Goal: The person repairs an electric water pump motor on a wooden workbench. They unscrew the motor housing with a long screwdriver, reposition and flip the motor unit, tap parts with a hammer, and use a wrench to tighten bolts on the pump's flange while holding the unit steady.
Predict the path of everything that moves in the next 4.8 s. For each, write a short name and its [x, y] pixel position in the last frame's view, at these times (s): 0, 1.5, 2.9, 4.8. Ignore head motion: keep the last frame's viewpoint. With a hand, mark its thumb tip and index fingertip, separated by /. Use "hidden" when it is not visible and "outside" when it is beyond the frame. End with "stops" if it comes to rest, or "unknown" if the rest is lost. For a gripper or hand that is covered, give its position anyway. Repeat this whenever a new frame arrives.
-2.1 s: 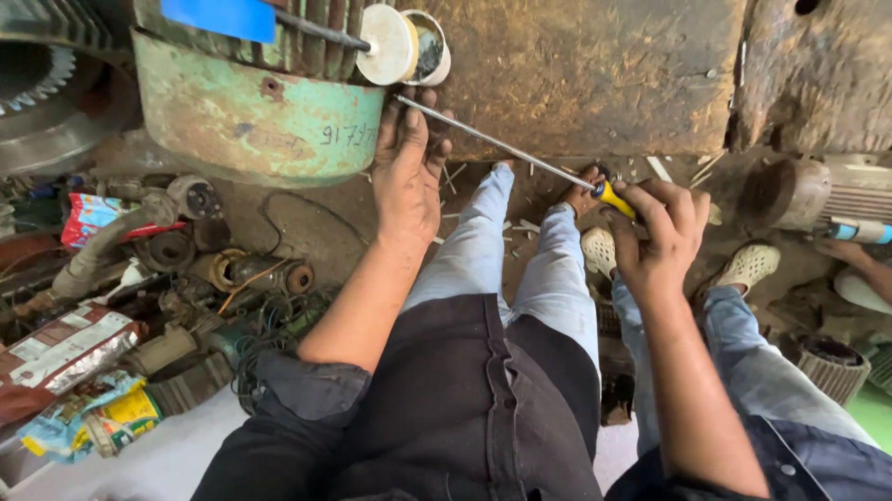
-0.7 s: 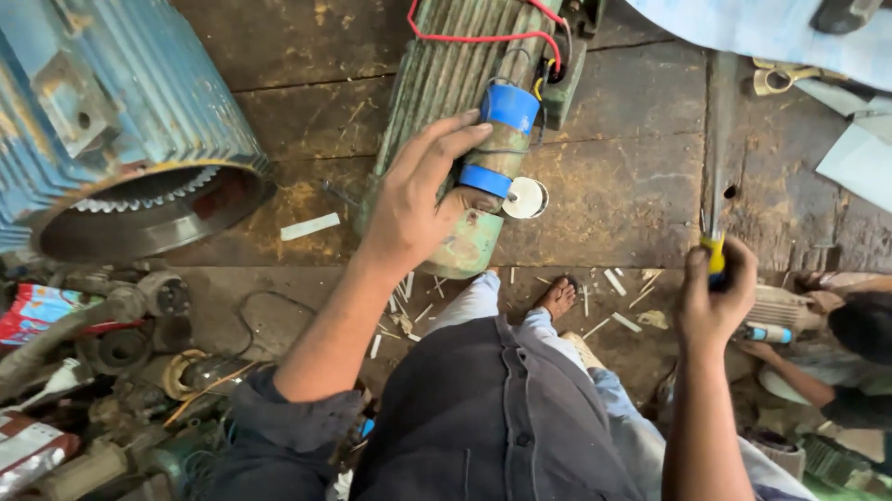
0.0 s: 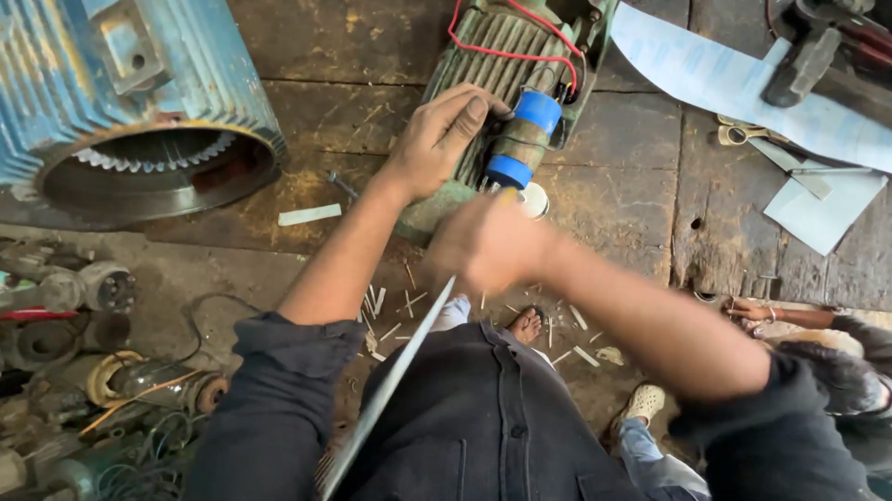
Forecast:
long yellow-handled screwdriver: [425, 327] [438, 303] [682, 201] hidden
green water pump motor: [495, 84] [499, 92] [528, 87] [492, 145]
left hand: [483, 105]/[499, 111] [483, 102]/[492, 107] [481, 134]/[472, 122] [391, 224]/[411, 186]
right hand: [421, 293]/[441, 272] [444, 279]/[452, 265] [661, 238]/[666, 243] [687, 39]/[705, 24]

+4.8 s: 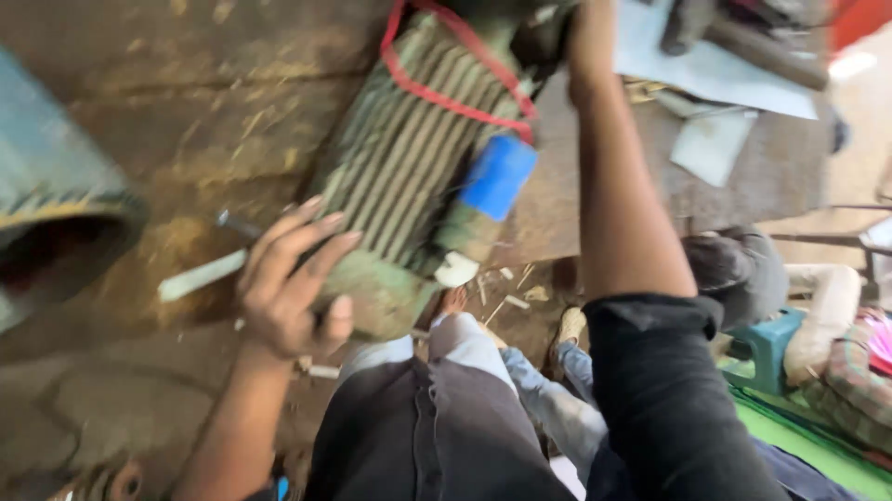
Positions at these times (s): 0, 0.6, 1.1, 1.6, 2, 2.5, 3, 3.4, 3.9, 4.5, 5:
long yellow-handled screwdriver: hidden [611, 134] [524, 313] [525, 297] [536, 317] [511, 329] [470, 306] [433, 297] [417, 302] [427, 293] [421, 293]
green water pump motor: [418, 146] [426, 160] [358, 306] stops
white cylindrical capacitor: [456, 269] [456, 269] [456, 269] [461, 220] [468, 206] [433, 263] stops
left hand: [347, 292]/[350, 230] [326, 272]/[327, 222] [421, 346]/[415, 327] [487, 210]/[466, 193] [500, 197]/[479, 188] [455, 266]/[460, 257] [429, 278]/[428, 272] [399, 279]/[388, 263] [390, 280]/[385, 268] [388, 284]/[378, 270] [385, 282]/[377, 268]
right hand: outside [631, 190]/[644, 173] [555, 366]/[544, 340] [550, 373]/[550, 347] [544, 384]/[548, 359] [528, 383]/[530, 362] [510, 356]/[504, 334] [487, 338]/[478, 321] [471, 334]/[458, 322] [476, 328]/[477, 310] [469, 324]/[478, 310]

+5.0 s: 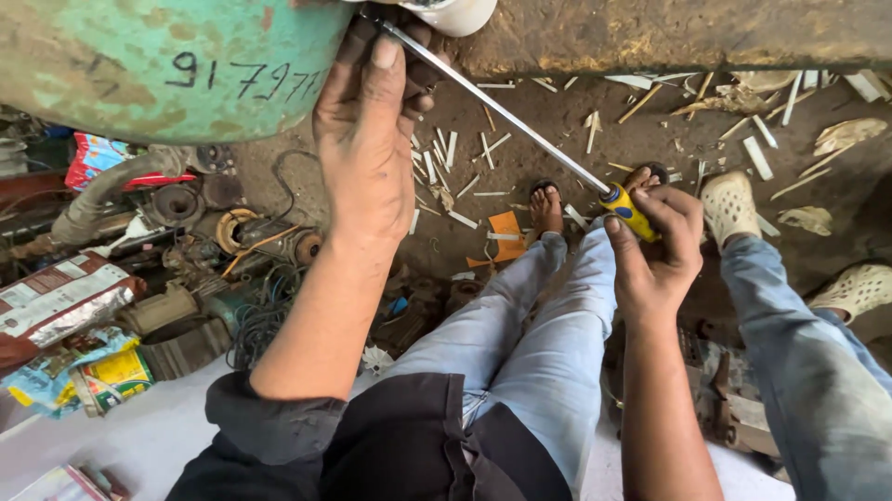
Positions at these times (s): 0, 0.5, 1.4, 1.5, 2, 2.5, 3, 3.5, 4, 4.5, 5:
long yellow-handled screwdriver: [537, 138] [529, 132] [466, 233] [464, 245] [433, 327] outside outside [393, 481] [597, 241] [570, 149] [549, 158]
left hand: [386, 63]/[386, 32] [381, 62]/[381, 33] [438, 233]/[482, 243] [399, 259]/[461, 289] outside outside outside outside [455, 195]/[469, 136] [415, 46]/[417, 5] [404, 64]/[389, 21]
right hand: [607, 220]/[635, 200] [622, 215]/[647, 189] [565, 313]/[579, 283] [538, 344]/[553, 310] [569, 489]/[598, 451] outside outside outside [640, 362]/[654, 323] [634, 232]/[633, 198] [635, 227]/[627, 197]

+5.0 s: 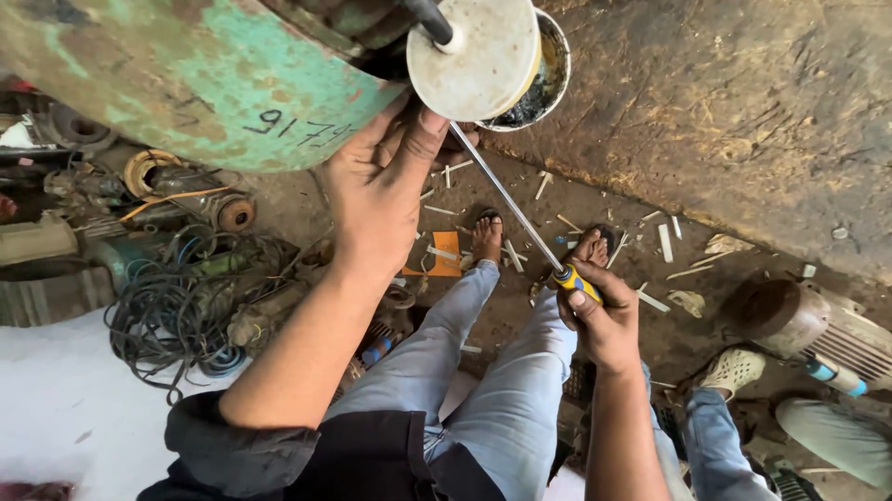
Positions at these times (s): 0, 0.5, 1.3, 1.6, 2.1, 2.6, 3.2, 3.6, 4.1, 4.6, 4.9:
long yellow-handled screwdriver: [519, 216] [524, 217] [545, 201] [534, 197] [549, 203] [558, 189] [539, 170] [807, 438] outside stops
left hand: [434, 121]/[427, 74] [428, 121]/[421, 88] [458, 121]/[452, 85] [455, 112]/[463, 88] [475, 116]/[484, 88] [508, 102]/[505, 70] [506, 90]/[504, 42] [506, 84]/[515, 56] [486, 82]/[483, 55] [505, 73]/[503, 43] [536, 72]/[570, 58]
right hand: [576, 297]/[575, 268] [597, 291]/[567, 265] [579, 251]/[605, 243] [568, 254]/[587, 237] [573, 249]/[604, 257] [571, 245]/[608, 253] [546, 202]/[582, 206] [856, 376]/outside outside outside outside

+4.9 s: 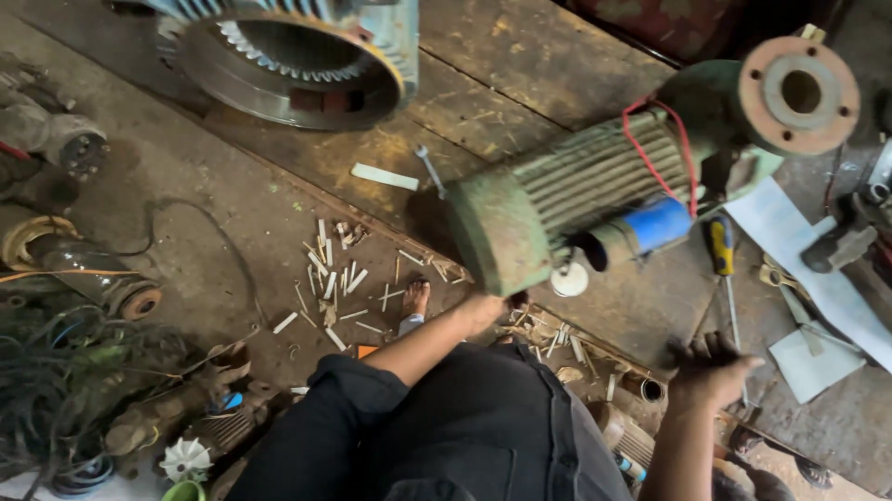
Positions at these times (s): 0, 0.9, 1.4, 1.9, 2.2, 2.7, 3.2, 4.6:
green water pump motor: [620, 174] [610, 206] [605, 209] [608, 205] [608, 205] [602, 193] [600, 191] [587, 200]
left hand: [524, 275]/[533, 271] [516, 310]/[523, 299] [524, 326]/[530, 311] [426, 222]/[419, 213] [466, 155]/[450, 135] [500, 170]/[507, 206] [495, 170]/[501, 209] [477, 172]/[499, 223]
right hand: [765, 362]/[719, 331] [649, 446]/[610, 420] [620, 409]/[583, 390] [614, 407]/[585, 391] [575, 356]/[553, 347] [561, 296]/[527, 272] [562, 289]/[524, 258] [554, 300]/[525, 267]

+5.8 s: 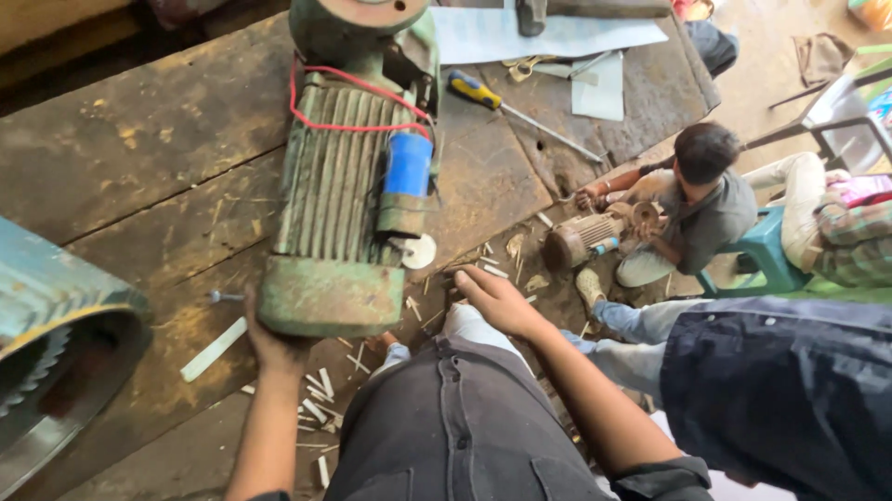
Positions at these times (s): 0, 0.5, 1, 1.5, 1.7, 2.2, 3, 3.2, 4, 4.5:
green water pump motor: [351, 160] [373, 134] [397, 109] [348, 148] [345, 176] [382, 156] stops
white cylindrical capacitor: [417, 250] [417, 250] [417, 250] [417, 250] [417, 250] [417, 250] [419, 239] [436, 286] outside [472, 57]
wooden-handled hammer: [585, 7] [585, 7] [585, 10] [567, 9] [559, 11] [567, 32] stops
dark metal chisel: hidden hidden hidden hidden hidden hidden hidden [613, 49] [584, 132] [547, 186]
left hand: [243, 290]/[286, 267] [266, 315]/[250, 291] [302, 314]/[245, 309] [264, 359]/[227, 350] [264, 354]/[231, 349] [436, 288]/[414, 284] [439, 229]/[404, 235] [400, 274]/[401, 272] outside/[497, 31] [284, 200]/[264, 189]
right hand: [461, 277]/[448, 275] [554, 147]/[559, 126] [557, 9]/[561, 3] [543, 4]/outside [548, 23]/[556, 4] [562, 45]/[571, 32] [603, 56]/[607, 55] [619, 75]/[617, 78] [589, 153]/[588, 160] [560, 198]/[546, 189]

